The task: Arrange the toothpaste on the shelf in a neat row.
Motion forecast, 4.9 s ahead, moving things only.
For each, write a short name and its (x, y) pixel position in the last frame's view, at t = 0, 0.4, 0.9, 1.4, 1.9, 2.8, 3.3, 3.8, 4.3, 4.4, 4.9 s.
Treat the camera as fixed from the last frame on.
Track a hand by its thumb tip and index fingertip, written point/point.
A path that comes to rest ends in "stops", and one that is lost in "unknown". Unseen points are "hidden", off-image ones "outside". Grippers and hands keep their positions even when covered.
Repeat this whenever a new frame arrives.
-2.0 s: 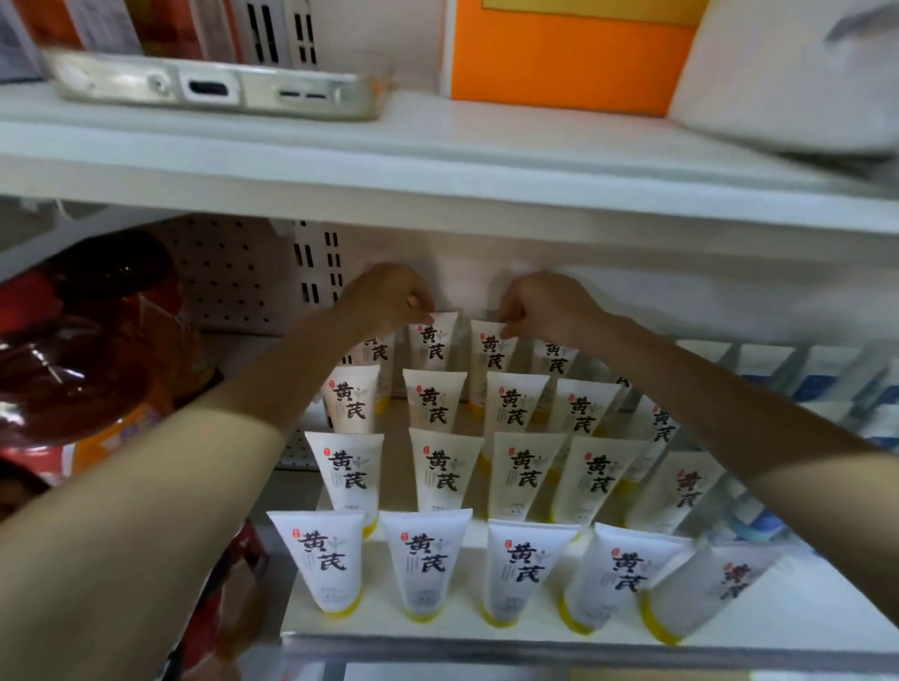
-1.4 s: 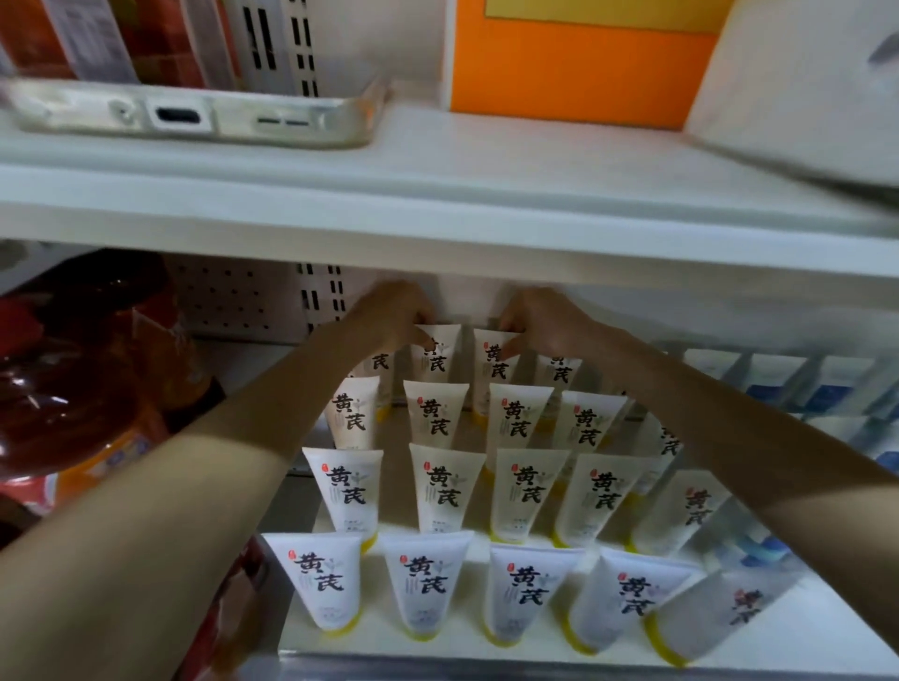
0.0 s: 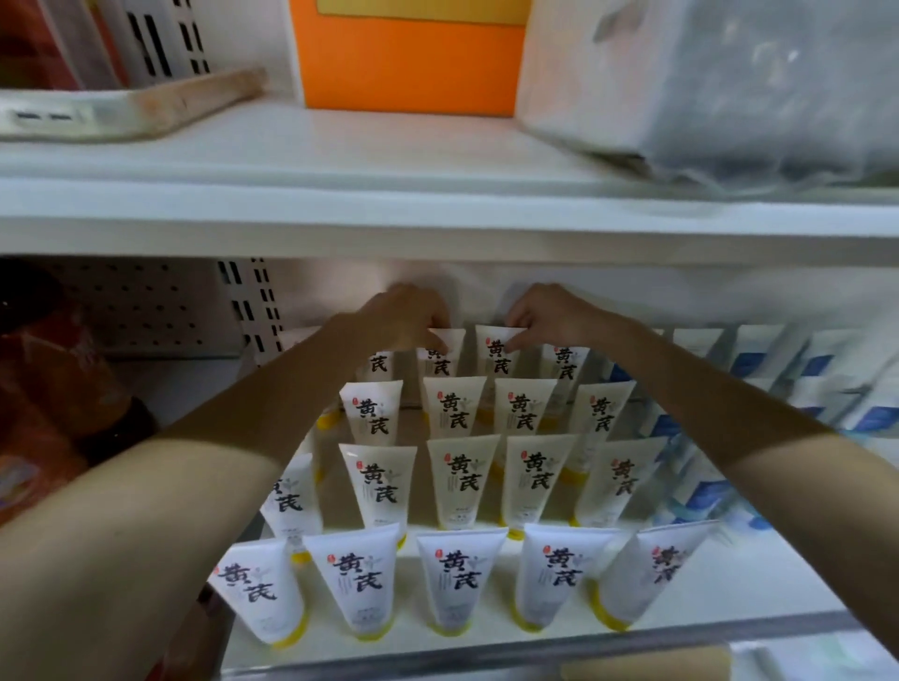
white tube with yellow cap: (298, 341) (298, 341) (298, 341) (298, 341) (303, 347) (309, 355) (315, 359) (315, 358) (304, 355) stops
white tube with yellow cap: (377, 365) (377, 365) (377, 365) (377, 365) (377, 365) (360, 353) (363, 357) (362, 356) (335, 362) stops
white tube with yellow cap: (563, 368) (563, 368) (563, 363) (561, 361) (562, 358) (562, 343) stops
left hand: (450, 350)/(445, 331) (451, 347)/(446, 329) (487, 346)/(485, 336) (494, 347)/(487, 337) (482, 291)/(470, 299) (316, 356)/(311, 338) (317, 358)/(315, 339) (315, 356)/(312, 339) (330, 299)/(314, 284) (333, 308)/(315, 296) (301, 411)/(290, 381)
right hand: (503, 352)/(507, 345) (507, 352)/(505, 341) (563, 356)/(553, 338) (557, 351)/(552, 339) (567, 349)/(557, 330) (362, 349)/(383, 341) (365, 354)/(377, 347) (366, 355)/(387, 344) (361, 319)/(363, 312) (352, 345)/(358, 339) (357, 414)/(371, 407)

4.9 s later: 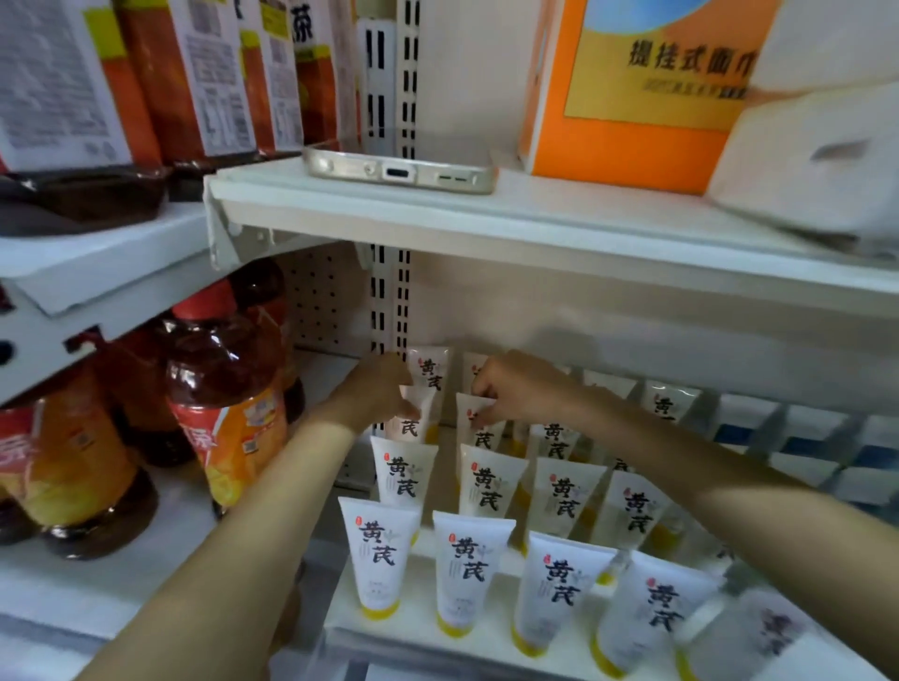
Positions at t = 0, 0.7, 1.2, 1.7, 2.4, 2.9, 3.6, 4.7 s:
white tube with yellow cap: (412, 417) (419, 411) (420, 407) (421, 398) stops
white tube with yellow cap: (479, 423) (481, 415) (482, 414) (484, 416) (486, 416) (487, 403) stops
white tube with yellow cap: (555, 441) (555, 441) (555, 441) (555, 435) (548, 423) (555, 423) (573, 426) (538, 396)
white tube with yellow cap: (699, 475) (699, 475) (699, 475) (699, 475) (699, 475) (699, 475) (699, 475) (718, 457)
left hand: (418, 414)/(410, 386) (428, 410)/(417, 386) (435, 399)/(426, 367) (502, 408)/(498, 384) (493, 407)/(491, 400) (548, 404)/(544, 387) (554, 417)/(553, 406) (615, 428)/(608, 420)
right hand: (468, 425)/(484, 420) (470, 406)/(475, 396) (478, 391)/(482, 381) (554, 439)/(554, 428) (545, 419)/(549, 405) (608, 418)/(604, 409) (618, 440)/(631, 431) (685, 467)/(709, 463)

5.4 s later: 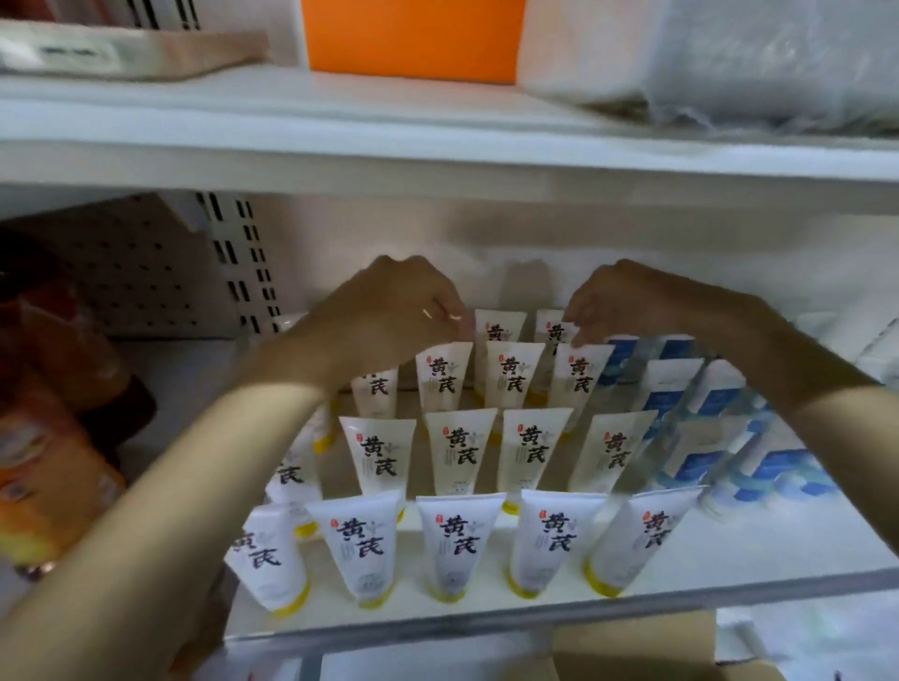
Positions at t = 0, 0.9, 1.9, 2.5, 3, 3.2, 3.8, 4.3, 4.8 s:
white tube with yellow cap: hidden (287, 469) (288, 456) (275, 440) stops
white tube with yellow cap: (292, 477) (365, 457) (359, 446) (366, 446) (372, 446) (371, 445) (369, 432) stops
white tube with yellow cap: (379, 456) (379, 456) (379, 456) (401, 443) (398, 429) (394, 426) (403, 422) (422, 421) (360, 461)
white tube with yellow cap: (459, 451) (459, 451) (459, 451) (459, 451) (459, 451) (459, 451) (493, 441) (497, 427) (497, 424)
left hand: (480, 324)/(471, 320) (295, 450)/(296, 440) (300, 429)/(304, 408) (384, 418)/(385, 404) (383, 417)/(381, 401) (382, 417)/(382, 399) (450, 424)/(439, 400) (452, 414)/(449, 386) (502, 412)/(492, 387)
right hand: (570, 346)/(562, 325) (358, 454)/(389, 427) (349, 435)/(369, 413) (442, 457)/(440, 435) (434, 425)/(437, 410) (433, 424)/(437, 410) (524, 447)/(513, 422) (509, 426)/(528, 414) (535, 420)/(520, 390)

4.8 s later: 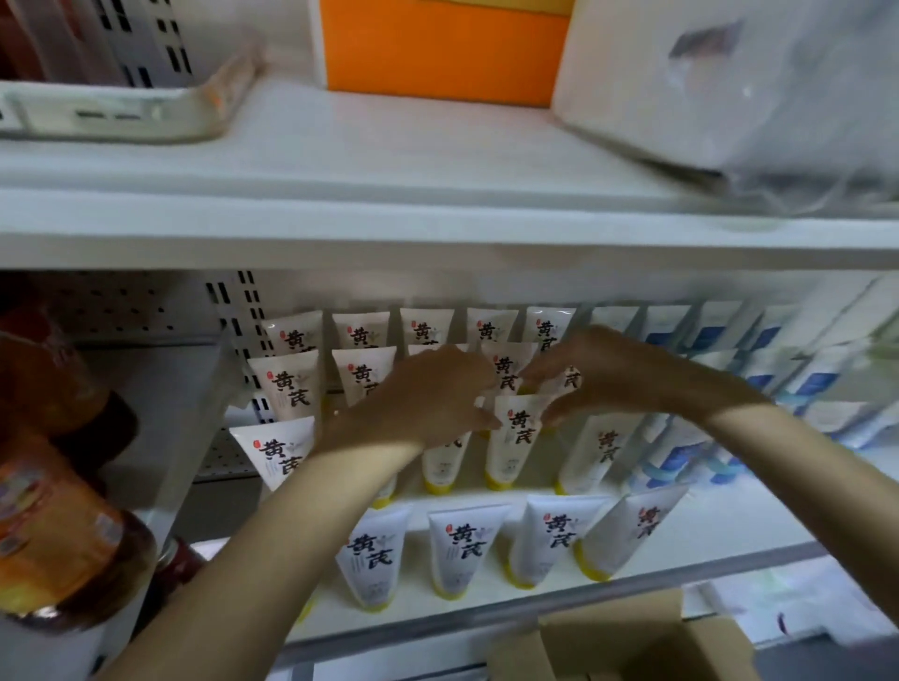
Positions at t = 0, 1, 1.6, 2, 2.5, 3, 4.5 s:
white tube with yellow cap: (513, 438) (525, 436) (488, 478) stops
white tube with yellow cap: (598, 451) (582, 429) (597, 411) stops
white tube with yellow cap: (263, 591) (263, 591) (263, 591) (263, 591) (234, 607) (264, 573) (257, 573)
left hand: (505, 415)/(493, 389) (527, 411)/(516, 387) (505, 389)/(488, 379) (324, 506)/(295, 435) (301, 530)/(198, 464) (295, 588)/(269, 544) (397, 628)/(362, 598)
right hand: (536, 421)/(519, 391) (579, 414)/(576, 391) (573, 382)/(562, 363) (375, 552)/(365, 468) (342, 568)/(350, 523) (345, 566)/(361, 531) (452, 567)/(470, 536)

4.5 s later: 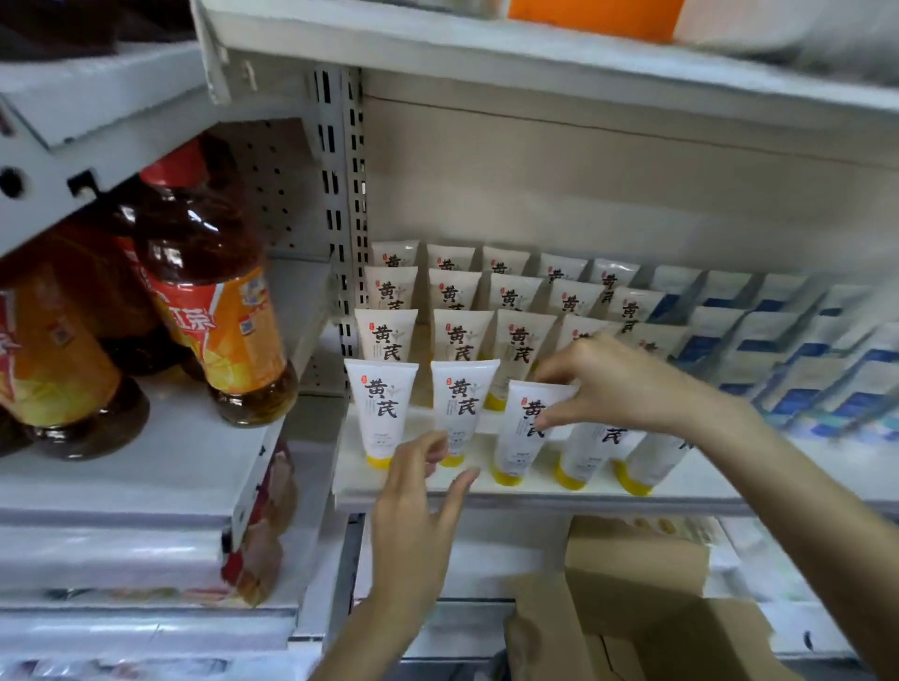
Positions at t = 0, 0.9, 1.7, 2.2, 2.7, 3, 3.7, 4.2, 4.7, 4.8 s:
white tube with yellow cap: (459, 407) (448, 400) (463, 411) (463, 411) (477, 411) stops
white tube with yellow cap: (527, 428) (527, 409) (529, 408) (533, 411) (544, 406) (538, 411) (507, 414) (503, 436) stops
white tube with yellow cap: (591, 449) (591, 449) (591, 449) (591, 449) (591, 449) (590, 434) (585, 416) (594, 417) stops
white tube with yellow cap: (653, 461) (653, 461) (653, 461) (653, 461) (653, 461) (653, 461) (653, 461) (658, 436) (661, 425) (666, 425)
left hand: (478, 467)/(453, 440) (461, 436)/(420, 404) (469, 441)/(444, 422) (472, 439)/(445, 425) (510, 487)/(484, 451) (573, 378)/(559, 311) (557, 389)/(543, 380) (631, 402)/(612, 392) (624, 403)/(605, 390) (635, 404)/(608, 386)
right hand: (526, 427)/(541, 411) (525, 392)/(534, 374) (527, 394)/(544, 388) (534, 395)/(548, 386) (620, 405)/(604, 365) (613, 426)/(658, 418) (612, 400)/(623, 390) (681, 434)/(696, 427) (673, 418)/(674, 407) (679, 419)/(667, 398)

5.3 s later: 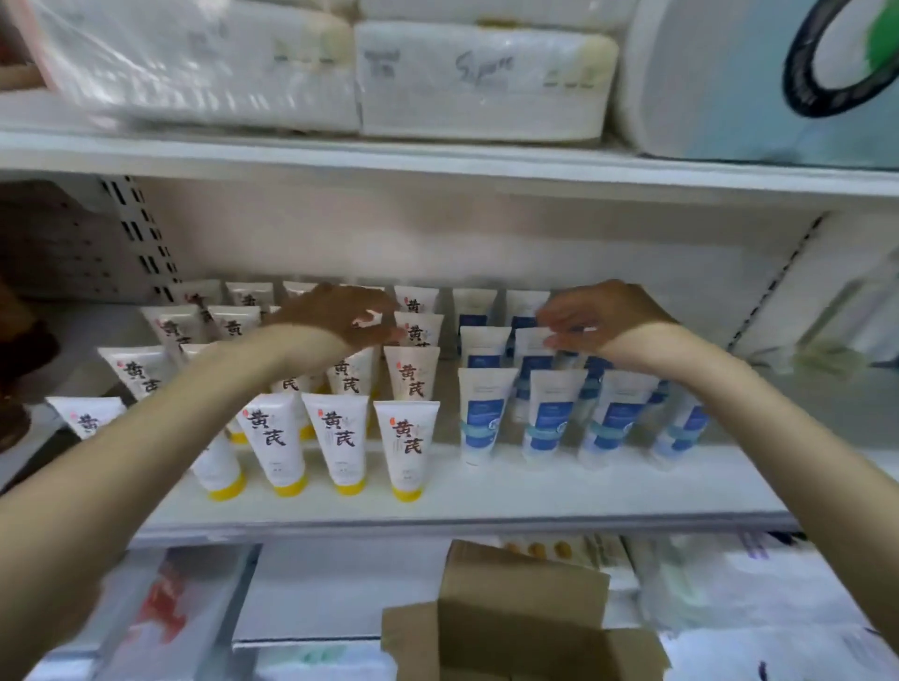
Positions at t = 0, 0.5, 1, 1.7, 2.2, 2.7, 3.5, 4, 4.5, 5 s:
white tube with blue label: (473, 312) (473, 312) (474, 310) (473, 296) (504, 282) stops
white tube with blue label: (634, 317) (634, 317) (634, 317) (634, 317) (634, 317) (634, 317) (642, 318) (631, 309) (625, 298) (625, 298)
left hand: (412, 327)/(408, 306) (455, 289)/(454, 274) (471, 304)/(472, 290) (476, 296)/(475, 285) (529, 301)/(525, 291) (532, 309)/(526, 298) (569, 277)/(553, 286) (523, 304)/(509, 312) (507, 324)/(495, 326) (496, 340)/(491, 332)
right hand: (540, 342)/(532, 313) (527, 304)/(527, 282) (519, 319)/(525, 307) (526, 304)/(520, 289) (587, 314)/(583, 301) (577, 311)/(575, 303) (641, 318)/(633, 300) (624, 319)/(631, 314) (634, 295)/(627, 278) (536, 358)/(531, 347)

